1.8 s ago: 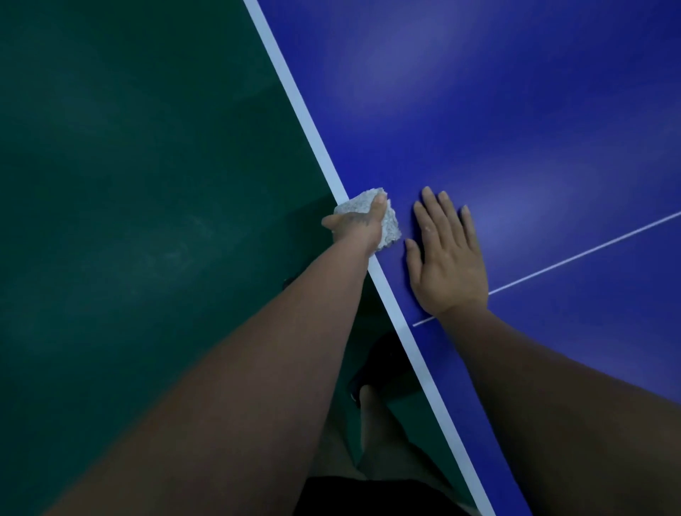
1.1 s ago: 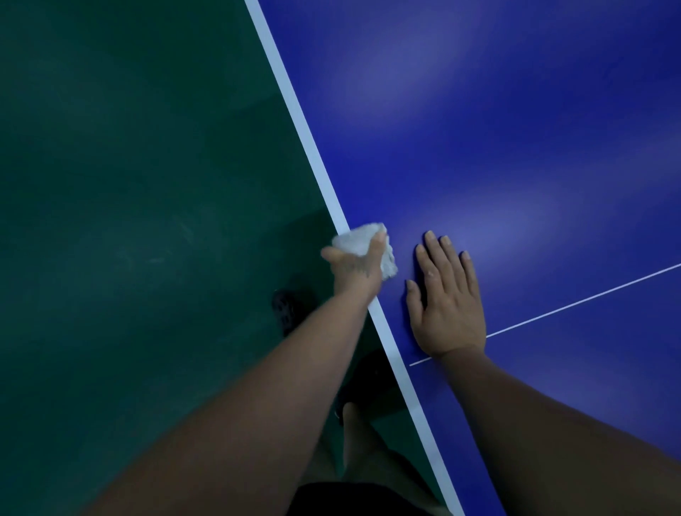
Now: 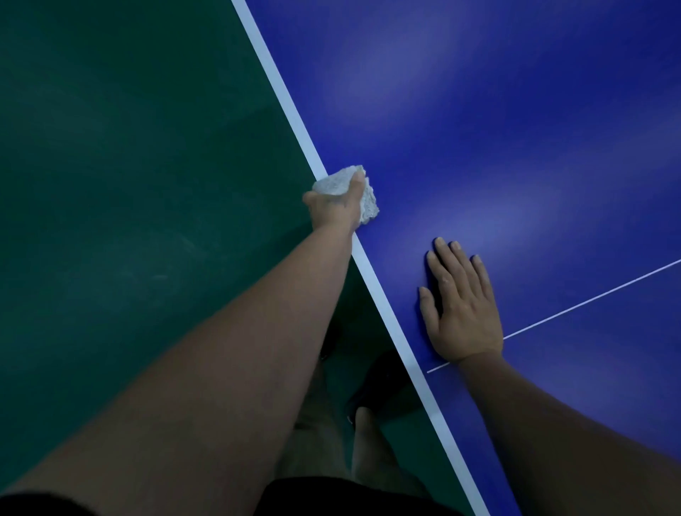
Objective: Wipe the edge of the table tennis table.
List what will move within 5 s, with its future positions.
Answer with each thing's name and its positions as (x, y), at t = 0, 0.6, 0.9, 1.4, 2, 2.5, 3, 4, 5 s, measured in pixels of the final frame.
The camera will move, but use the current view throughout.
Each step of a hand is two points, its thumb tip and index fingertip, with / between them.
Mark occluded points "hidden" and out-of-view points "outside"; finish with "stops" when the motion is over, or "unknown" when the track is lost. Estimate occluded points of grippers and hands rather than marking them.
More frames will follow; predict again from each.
light grey cloth: (348, 193) (341, 174) (311, 114) (273, 34) (262, 21) (258, 4) (272, 32) outside outside
left hand: (363, 169)/(326, 191) (354, 153)/(323, 177) (325, 89)/(296, 120) outside/(256, 45) outside/(248, 28) outside/(240, 14) (282, 5)/(255, 41) outside outside
right hand: (430, 283)/(438, 249) (377, 155)/(382, 133) (334, 56)/(348, 34) (328, 54)/(342, 23) (328, 56)/(342, 25) (329, 59)/(344, 28) (329, 58)/(344, 28) (323, 19)/outside outside

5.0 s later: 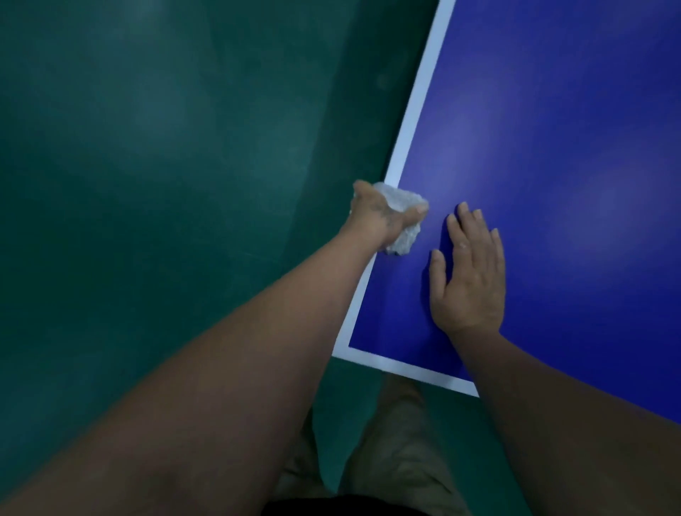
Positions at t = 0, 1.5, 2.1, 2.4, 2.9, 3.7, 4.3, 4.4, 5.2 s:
light grey cloth: (399, 214) (396, 221) (414, 153) (404, 188) (437, 97) outside outside outside outside
left hand: (425, 209)/(375, 192) (415, 215)/(382, 200) (446, 142)/(402, 153) (427, 185)/(388, 173) (463, 84)/(416, 88) outside outside outside outside
right hand: (445, 249)/(462, 216) (443, 250)/(461, 216) (447, 248)/(462, 215) (446, 248)/(462, 215) (457, 226)/(470, 201) outside outside outside outside

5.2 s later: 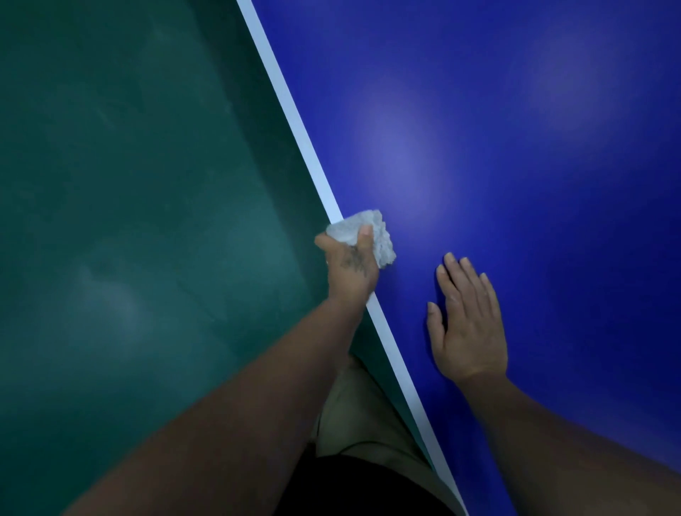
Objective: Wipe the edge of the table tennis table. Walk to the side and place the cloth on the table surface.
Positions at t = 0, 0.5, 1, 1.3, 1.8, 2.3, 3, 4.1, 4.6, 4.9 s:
light grey cloth: (362, 236) (354, 227) (329, 159) (302, 99) outside outside outside outside outside outside
left hand: (363, 226)/(342, 235) (359, 220)/(343, 228) (329, 141)/(307, 161) (305, 81)/(285, 106) outside outside outside outside outside outside
right hand: (439, 301)/(448, 266) (436, 300)/(446, 266) (408, 180)/(412, 154) (334, 56)/(341, 27) outside outside outside outside outside outside

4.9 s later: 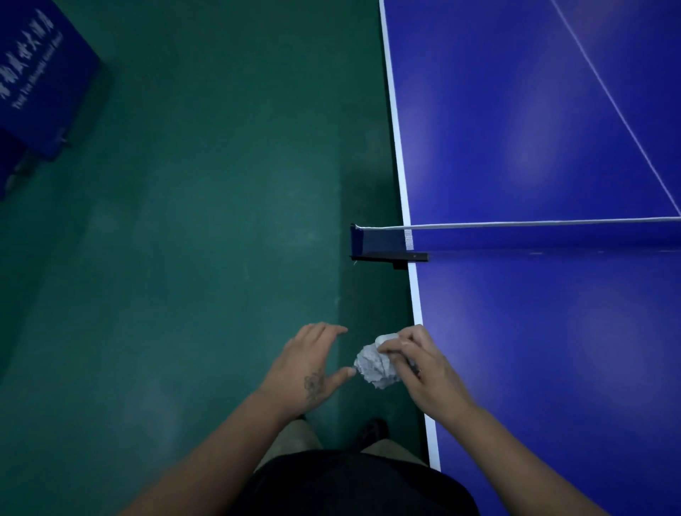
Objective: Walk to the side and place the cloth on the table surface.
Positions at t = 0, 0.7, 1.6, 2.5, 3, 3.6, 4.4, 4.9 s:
light grey cloth: (383, 362) (285, 316) (259, 226) (254, 105) (235, 63) (269, 10) outside outside
left hand: (355, 366)/(345, 327) (247, 315)/(249, 292) (222, 224)/(223, 211) (218, 110)/(218, 110) (204, 52)/(211, 62) (243, 0)/(243, 12) outside outside
right hand: (394, 355)/(380, 350) (282, 322)/(281, 307) (258, 230)/(257, 218) (255, 110)/(252, 96) (234, 68)/(233, 57) (267, 14)/(267, 7) outside outside

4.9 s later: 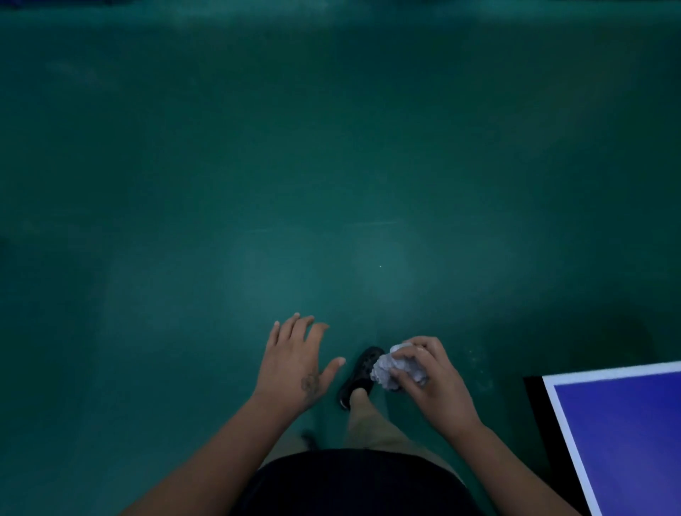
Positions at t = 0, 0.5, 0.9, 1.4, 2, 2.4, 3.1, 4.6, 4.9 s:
light grey cloth: (399, 366) (413, 230) (397, 159) (370, 80) (376, 1) outside outside outside outside
left hand: (341, 358)/(323, 328) (376, 232)/(357, 225) (357, 159)/(345, 158) (331, 79)/(324, 82) outside/(337, 7) outside outside outside outside
right hand: (393, 371)/(395, 360) (408, 236)/(410, 221) (394, 164)/(394, 153) (367, 85)/(368, 75) (374, 3)/outside outside outside outside outside

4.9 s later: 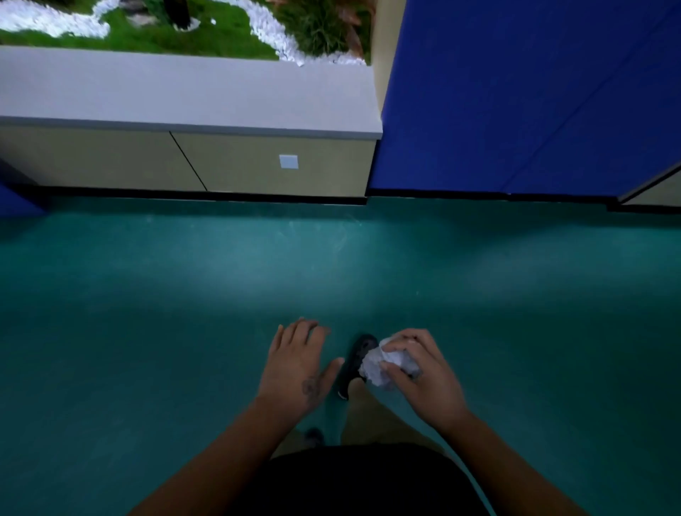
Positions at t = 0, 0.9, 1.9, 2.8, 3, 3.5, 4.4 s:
light grey cloth: (389, 363) (364, 143) (328, 36) (310, 20) (307, 30) (312, 67) (320, 107)
left hand: (337, 359)/(323, 338) (325, 156)/(315, 153) (301, 53)/(293, 57) (303, 6)/(306, 39) (302, 21)/(305, 45) (310, 66)/(306, 60) (308, 106)/(311, 98)
right hand: (387, 363)/(387, 353) (362, 148)/(361, 133) (327, 40)/(326, 27) (310, 21)/(311, 8) (310, 26)/(310, 19) (322, 67)/(326, 60) (328, 115)/(325, 104)

